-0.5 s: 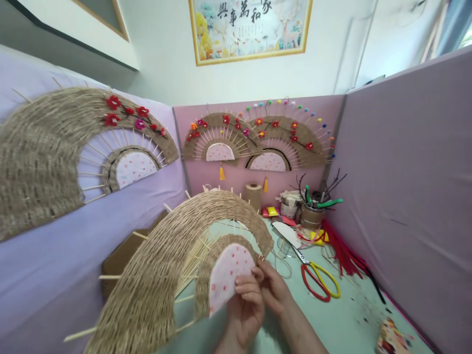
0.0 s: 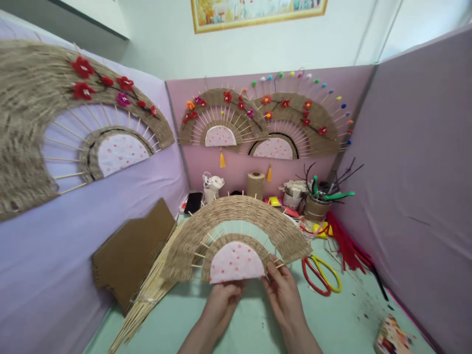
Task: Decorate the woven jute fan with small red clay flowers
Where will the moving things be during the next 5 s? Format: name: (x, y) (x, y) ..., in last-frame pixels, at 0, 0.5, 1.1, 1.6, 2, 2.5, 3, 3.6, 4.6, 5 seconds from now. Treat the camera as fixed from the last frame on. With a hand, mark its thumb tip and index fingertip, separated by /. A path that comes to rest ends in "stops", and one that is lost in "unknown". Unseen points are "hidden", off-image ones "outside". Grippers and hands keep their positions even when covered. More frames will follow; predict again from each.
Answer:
undecorated woven jute fan: (236, 237) (234, 235) (227, 245) (226, 238) (208, 255) (230, 274) (257, 273) (258, 268) (254, 267) (253, 265)
red and yellow scissors: (317, 269) (317, 269) (317, 269) (317, 269) (308, 254) (318, 243) (314, 235) (304, 234) stops
left hand: (247, 288)/(242, 268) (235, 264)/(236, 261) (238, 272)/(242, 262) (231, 266)/(236, 265) (217, 284)/(217, 279) (235, 314)/(231, 303) (260, 310)/(265, 319) (261, 311)/(265, 316) (269, 322)/(272, 286) (272, 319)/(272, 282)
right hand: (268, 260)/(270, 255) (265, 261)/(268, 256) (233, 222)/(228, 218) (238, 279)/(236, 291) (313, 284)/(302, 261) (292, 255)/(285, 241) (284, 237)/(281, 226) (294, 252)/(290, 240) (313, 317)/(305, 306) (315, 308)/(311, 308)

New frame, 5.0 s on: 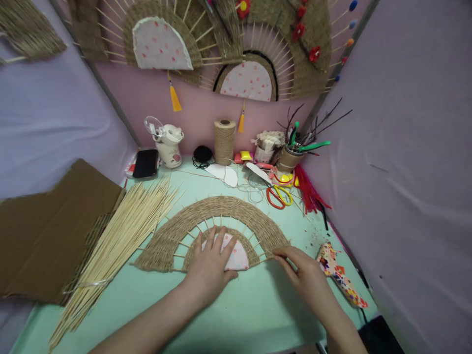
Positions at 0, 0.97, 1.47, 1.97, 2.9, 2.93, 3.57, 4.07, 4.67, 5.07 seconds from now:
small clear plastic bag: hidden hidden hidden hidden hidden hidden hidden (236, 201) (212, 225) (215, 222)
red clay lump: hidden hidden hidden hidden hidden hidden hidden (237, 207) (211, 224) (209, 222)
left hand: (237, 269)/(238, 238) (244, 267)/(255, 263) (246, 266)/(249, 264) (246, 267)/(250, 264) (245, 266)/(252, 264) (245, 266)/(252, 264) (245, 267)/(253, 266) (218, 225)/(214, 206) (204, 216)/(201, 216) (208, 223)/(203, 216)
right hand: (276, 256)/(272, 255) (224, 159)/(224, 155) (235, 171)/(236, 164) (250, 167)/(252, 160) (258, 170)/(261, 163) (259, 171)/(262, 164) (271, 169)/(276, 166) (239, 201)/(238, 194) (218, 227)/(215, 225) (221, 226)/(221, 232)

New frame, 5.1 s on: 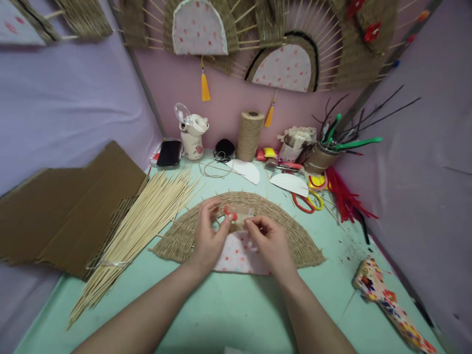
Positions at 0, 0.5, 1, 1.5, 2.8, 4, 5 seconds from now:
small clear plastic bag: (239, 215) (243, 222) (242, 224) (239, 225) stops
red clay lump: (232, 215) (243, 220) hidden hidden (234, 219) (236, 222) (240, 222)
left hand: (232, 216)/(226, 207) (244, 225)/(237, 236) (241, 231)/(233, 242) (240, 231)/(233, 242) (235, 213)/(236, 217) (237, 220)/(235, 219) (238, 221)/(235, 222)
right hand: (246, 221)/(245, 228) (242, 228)/(244, 237) (238, 238)/(243, 243) (236, 235)/(243, 241) (252, 218)/(261, 223) (241, 226)/(237, 218) (245, 224)/(240, 216)

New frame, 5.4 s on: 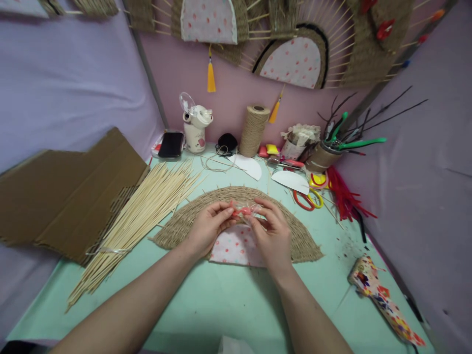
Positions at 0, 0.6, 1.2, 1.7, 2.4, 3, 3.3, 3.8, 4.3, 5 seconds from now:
small clear plastic bag: (243, 211) (242, 209) (229, 194) (197, 181) stops
red clay lump: (246, 211) (251, 208) (249, 210) (245, 211) (236, 217) (239, 221) (228, 209) (235, 222) (240, 230) (260, 183)
tiny red clay piece: hidden hidden hidden hidden hidden hidden (255, 215) (260, 210) (262, 208) (277, 205)
left hand: (239, 208)/(236, 208) (236, 206)/(232, 205) (225, 197)/(219, 198) (232, 208)/(225, 193) (241, 223)/(237, 214) (241, 224)/(241, 220) (232, 210)/(230, 206) (242, 227)/(238, 223) (239, 234)/(252, 222) (270, 187)/(269, 184)
right hand: (250, 214)/(249, 210) (257, 207)/(255, 208) (254, 207)/(254, 207) (247, 214)/(250, 207) (242, 219)/(239, 213) (246, 225)/(246, 225) (255, 216)/(257, 214) (265, 207)/(261, 210) (260, 210)/(262, 197) (278, 205)/(274, 206)

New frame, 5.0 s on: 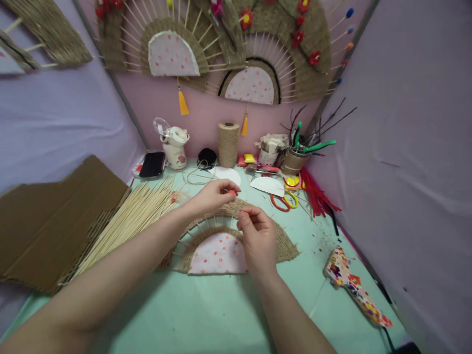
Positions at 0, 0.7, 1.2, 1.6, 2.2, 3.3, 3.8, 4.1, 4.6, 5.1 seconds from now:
red clay lump: (233, 193) (234, 182) (234, 177) stops
tiny red clay piece: (241, 211) (239, 218) (235, 214) (213, 228) (215, 228) (224, 229) (223, 229) (222, 229) (228, 223) (212, 233)
left hand: (239, 195)/(239, 193) (245, 166)/(242, 165) (223, 207)/(222, 206) (212, 223)/(209, 221) (215, 228)/(210, 220) (236, 165)/(234, 163) unknown
right hand: (241, 211)/(240, 212) (233, 218)/(232, 220) (235, 216)/(238, 199) (217, 230)/(216, 209) (217, 231)/(211, 226) (226, 230)/(223, 234) (226, 230)/(222, 232) (224, 231)/(220, 233) (230, 224)/(226, 225) (209, 240)/(204, 223)

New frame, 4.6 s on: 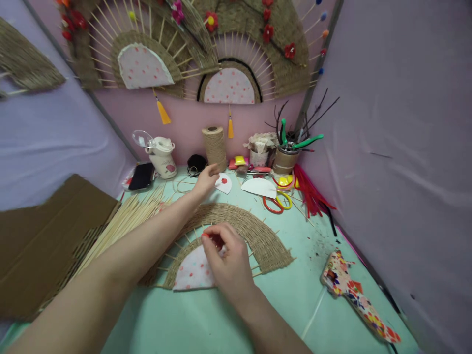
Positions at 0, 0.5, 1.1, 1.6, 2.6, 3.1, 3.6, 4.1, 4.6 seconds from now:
tiny red clay piece: (205, 236) (193, 247) hidden hidden hidden hidden (184, 249) hidden hidden
left hand: (224, 170)/(223, 165) (184, 217)/(207, 213) (161, 221)/(196, 213) (161, 223)/(194, 213) (164, 225)/(197, 214) (159, 223)/(191, 211) (156, 224)/(190, 210) (171, 224)/(205, 216) (176, 226)/(211, 220)
right hand: (207, 237)/(202, 239) (189, 255)/(185, 236) (162, 311)/(166, 252) (165, 305)/(177, 246) (172, 295)/(181, 240) (174, 301)/(175, 248) (178, 288)/(180, 242) (179, 287)/(183, 238) (175, 299)/(180, 245)

